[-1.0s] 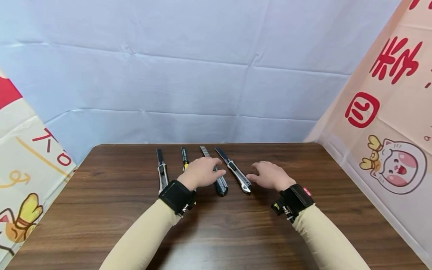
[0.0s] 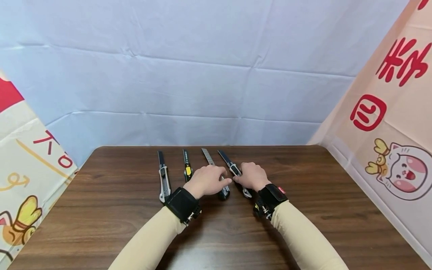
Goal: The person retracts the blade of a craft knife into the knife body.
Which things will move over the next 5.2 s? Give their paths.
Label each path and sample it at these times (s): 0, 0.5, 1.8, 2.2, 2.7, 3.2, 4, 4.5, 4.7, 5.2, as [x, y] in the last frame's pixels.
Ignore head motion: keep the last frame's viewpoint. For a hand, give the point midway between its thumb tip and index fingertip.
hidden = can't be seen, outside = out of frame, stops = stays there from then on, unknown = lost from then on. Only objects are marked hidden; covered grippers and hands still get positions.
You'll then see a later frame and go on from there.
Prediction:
left hand: [234, 178] [237, 184] [241, 196] stops
right hand: [243, 177] [247, 178] [241, 166] [242, 166] [237, 164] [236, 166] stops

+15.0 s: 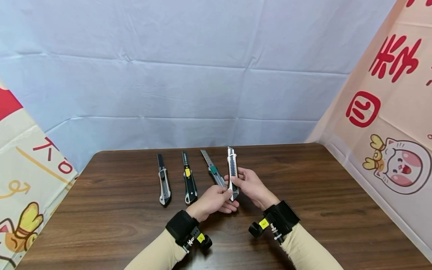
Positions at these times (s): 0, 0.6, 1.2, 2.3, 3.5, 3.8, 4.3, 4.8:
silver and black craft knife: [233, 174] [232, 174] [232, 173] [235, 173] [262, 172] [265, 173] [269, 177] [271, 179]
left hand: [239, 194] [239, 195] [238, 195] [240, 191] [267, 187] [269, 189] [268, 193] [266, 193]
right hand: [235, 174] [235, 175] [234, 175] [240, 175] [267, 173] [270, 174] [275, 177] [277, 179]

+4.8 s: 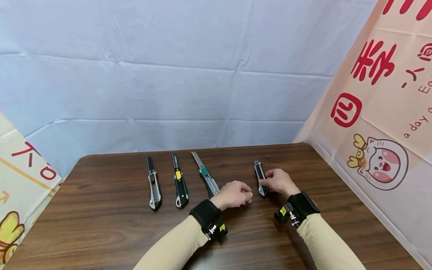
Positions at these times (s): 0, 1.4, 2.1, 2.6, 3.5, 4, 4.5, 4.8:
craft knife with green slider: [207, 178] [207, 178] [207, 178] [205, 177] [207, 176] [212, 176] [214, 177] [216, 175]
left hand: [257, 193] [217, 184] [205, 185] [207, 188] [212, 191] [220, 192] [222, 196] [224, 195]
right hand: [267, 179] [240, 173] [215, 174] [211, 175] [214, 177] [217, 173] [220, 169] [220, 166]

